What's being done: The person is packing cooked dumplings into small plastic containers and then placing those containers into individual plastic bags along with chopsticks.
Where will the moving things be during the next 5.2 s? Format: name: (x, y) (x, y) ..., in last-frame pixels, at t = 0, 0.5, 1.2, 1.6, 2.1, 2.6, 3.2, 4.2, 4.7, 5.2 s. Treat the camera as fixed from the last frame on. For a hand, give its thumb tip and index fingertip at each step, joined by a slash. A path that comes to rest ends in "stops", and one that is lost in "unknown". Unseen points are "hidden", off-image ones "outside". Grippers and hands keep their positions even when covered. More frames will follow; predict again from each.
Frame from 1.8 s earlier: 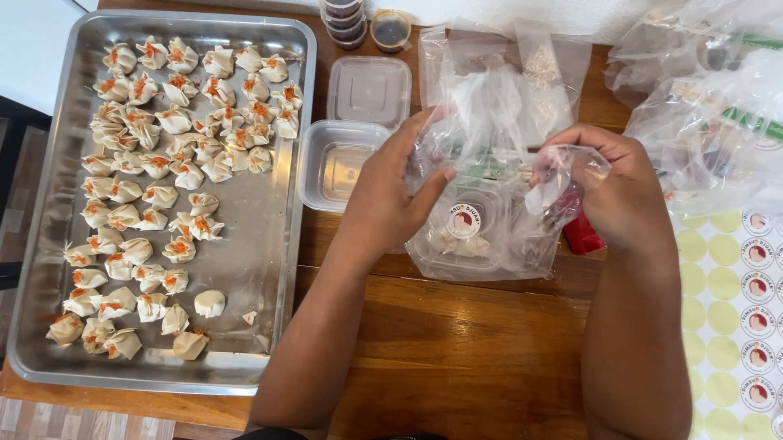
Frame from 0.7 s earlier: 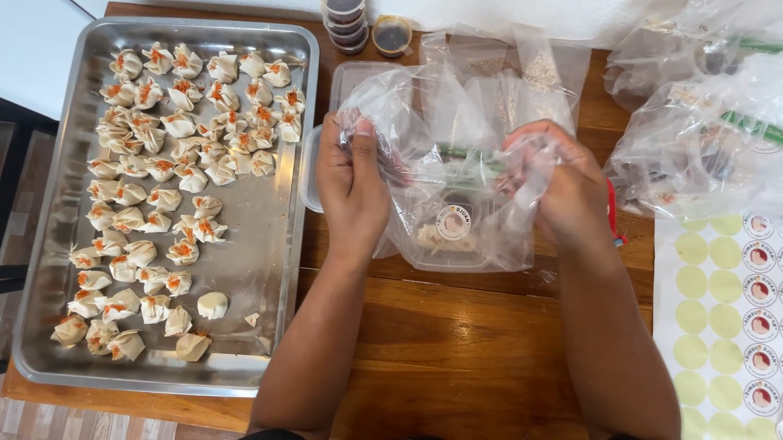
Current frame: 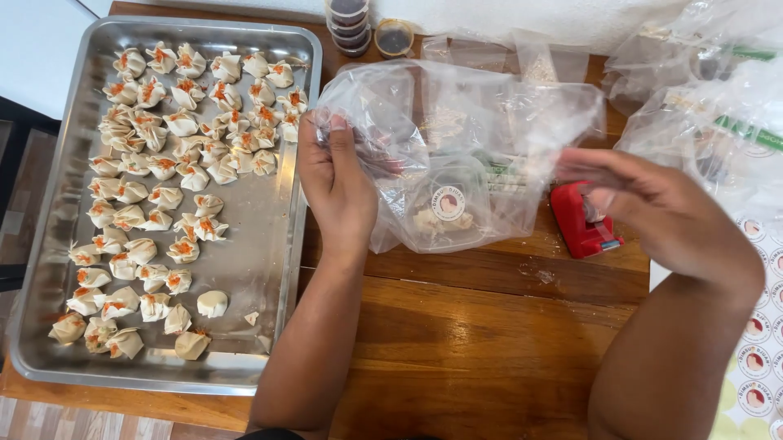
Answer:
clear plastic bag: (453, 156) (468, 147) (451, 161) (451, 169) (428, 178) (430, 191) (444, 218) (461, 216) (449, 214) (454, 217)
lidded dumpling container with round sticker: (445, 208) (453, 201) (448, 206) (448, 213) (440, 227) (438, 240) (442, 238) (450, 237) (448, 250) (448, 250)
left hand: (335, 119)/(351, 121) (341, 120)/(356, 124) (348, 121)/(366, 127) (366, 125)/(384, 137) (368, 127)/(386, 139) (394, 135)/(410, 141) (440, 176)/(463, 166) (463, 240)/(460, 159) (452, 189)/(431, 209) (432, 196)/(443, 157)
right hand: (589, 195)/(566, 159) (569, 120)/(560, 126) (583, 121)/(568, 141) (556, 133)/(540, 158) (459, 289)/(468, 165) (455, 224)/(438, 199) (451, 223)/(449, 202) (475, 185)/(467, 182) (458, 214)/(450, 170) (455, 226)/(461, 168)

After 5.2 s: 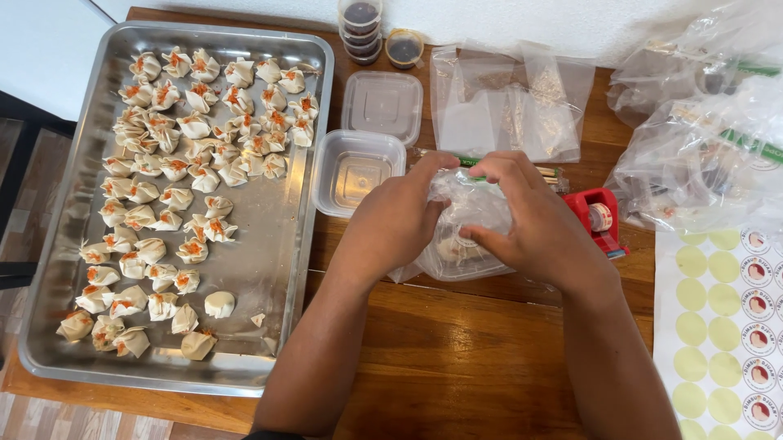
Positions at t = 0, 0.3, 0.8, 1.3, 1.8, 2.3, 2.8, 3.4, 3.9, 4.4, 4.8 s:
clear plastic bag: (462, 222) (455, 229) (453, 241) (454, 253) (453, 256) (455, 258) (454, 258) (457, 255) (468, 251) (476, 244) (478, 248)
left hand: (441, 202)/(453, 164) (444, 209)/(444, 162) (438, 230)/(439, 214) (441, 226)/(437, 218) (440, 227)/(434, 229) (438, 228)/(435, 231) (435, 229)/(435, 234) (436, 227)/(436, 228) (442, 225)/(441, 216) (441, 207)/(449, 173) (468, 236)/(470, 161)
right hand: (464, 232)/(470, 175) (462, 232)/(451, 197) (453, 225)/(452, 214) (450, 223)/(453, 224) (450, 223)/(454, 225) (448, 224)/(452, 222) (449, 223)/(451, 223) (458, 229)/(456, 224) (482, 220)/(472, 211) (509, 221)/(509, 218) (492, 235)/(486, 183)

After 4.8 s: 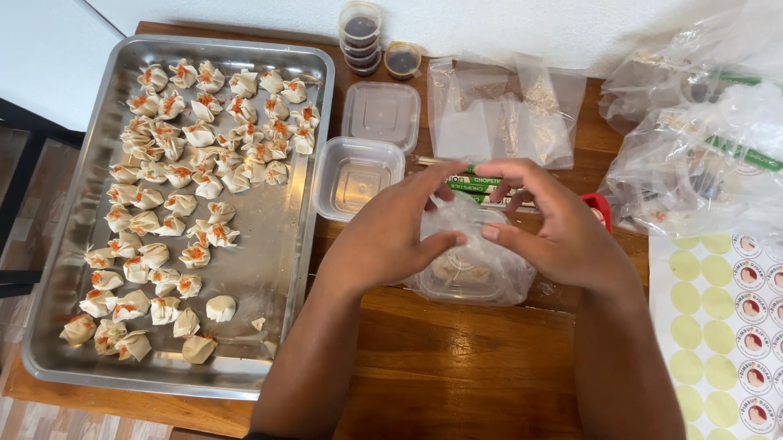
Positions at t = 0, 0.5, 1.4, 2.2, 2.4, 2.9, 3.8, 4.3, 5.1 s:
clear plastic bag: (472, 251) (483, 243) (492, 242) (488, 239) (495, 236) (500, 235) (502, 247) (507, 238) (508, 255)
lidded dumpling container with round sticker: (464, 263) (464, 263) (477, 265) (470, 270) (473, 270) (468, 265) (466, 273) (480, 270) hidden
chopsticks in green-printed wrapper: hidden hidden hidden (695, 177) (644, 246) (466, 242) hidden hidden (504, 251)
left hand: (462, 239)/(463, 167) (446, 225)/(449, 218) (440, 275)/(473, 240) (423, 231)/(469, 215) (429, 230)/(471, 210) (404, 206)/(429, 175) (451, 271)/(480, 224) (451, 252)/(456, 183) (442, 264)/(457, 204)
right hand: (486, 238)/(479, 187) (542, 192)/(543, 175) (494, 189)/(504, 196) (734, 151)/(717, 153) (653, 253)/(655, 232) (476, 261)/(499, 277) (481, 236)/(480, 239) (471, 238)/(475, 228) (494, 270)/(469, 232)

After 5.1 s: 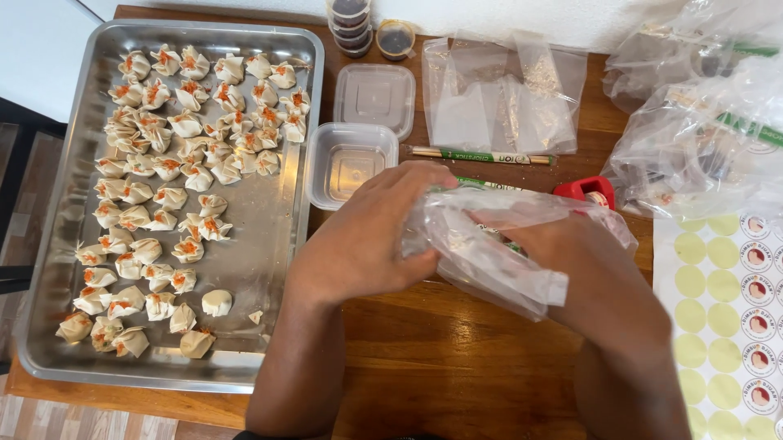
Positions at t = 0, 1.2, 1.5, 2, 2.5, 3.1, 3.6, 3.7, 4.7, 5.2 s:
clear plastic bag: (508, 244) (460, 186) (458, 185) (461, 169) (447, 201) (448, 230) (449, 230) (448, 226) (453, 231) (456, 229)
chopsticks in green-printed wrapper: (504, 240) (451, 219) (454, 220) (458, 218) hidden hidden hidden hidden (452, 231) (452, 231)
left hand: (439, 254)/(454, 191) (422, 148)/(441, 140) (406, 139)/(425, 128) (399, 136)/(415, 141) (435, 154)/(448, 151) (455, 192)/(443, 182) (448, 191)/(446, 191) (444, 183)/(443, 185) (433, 201)/(438, 196) (430, 226)/(436, 206)
right hand: (493, 260)/(468, 220) (506, 152)/(504, 157) (519, 149)/(522, 143) (477, 272)/(528, 153) (450, 224)/(447, 238) (465, 209)/(450, 195) (458, 223)/(461, 186) (451, 251)/(449, 181) (458, 204)/(466, 212) (459, 204)/(456, 197)

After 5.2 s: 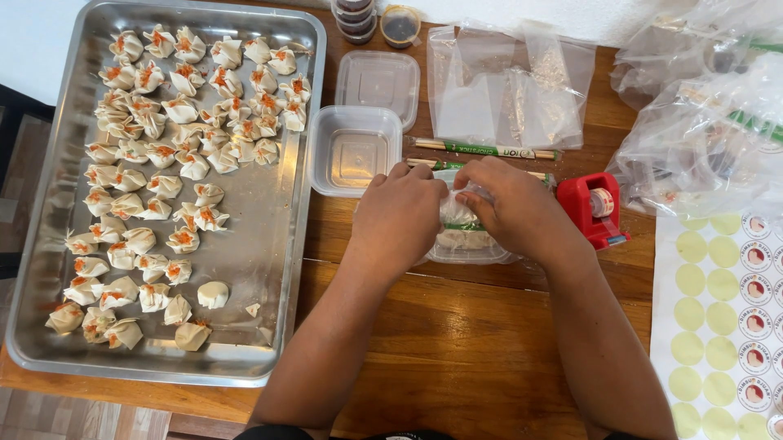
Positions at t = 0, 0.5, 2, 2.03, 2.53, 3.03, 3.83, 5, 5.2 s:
clear plastic bag: (460, 222) (457, 225) (466, 243) (466, 243) (469, 207) (475, 212) hidden (700, 139) (700, 139)
lidded dumpling container with round sticker: (467, 229) (467, 229) (474, 245) (474, 245) (481, 219) (483, 214) hidden hidden hidden
chopsticks in green-printed wrapper: (458, 225) (458, 225) (483, 240) (483, 240) (468, 213) (465, 219) hidden (705, 115) (705, 115)
left hand: (433, 219)/(440, 199) (437, 211)/(441, 206) (486, 240)/(442, 203) (486, 242)/(443, 204) (473, 190)/(443, 182) (459, 184)/(457, 178) (445, 156)/(465, 171) (474, 182)/(469, 186) (468, 183)/(458, 192)
right hand: (464, 198)/(461, 191) (461, 218)/(464, 206) (461, 214)/(467, 187) (461, 215)/(467, 187) (506, 246)/(472, 183) (488, 208)/(464, 183) unknown

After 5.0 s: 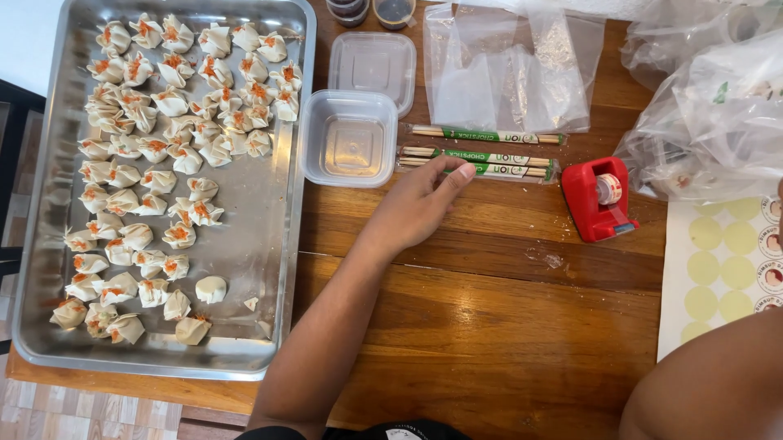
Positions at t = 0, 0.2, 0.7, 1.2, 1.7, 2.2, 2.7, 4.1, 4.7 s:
empty clear square container: (349, 137) (349, 137) (349, 137) (357, 138) (354, 136) (348, 133) (347, 117) (459, 211) (441, 208)
left hand: (468, 168)/(466, 172) (462, 169)/(453, 179) (343, 147)/(306, 116) (309, 143)/(304, 122) (310, 142)/(299, 121) (304, 137)/(293, 115) (298, 120)/(290, 104) (424, 199)/(415, 212) (412, 205)/(399, 219)

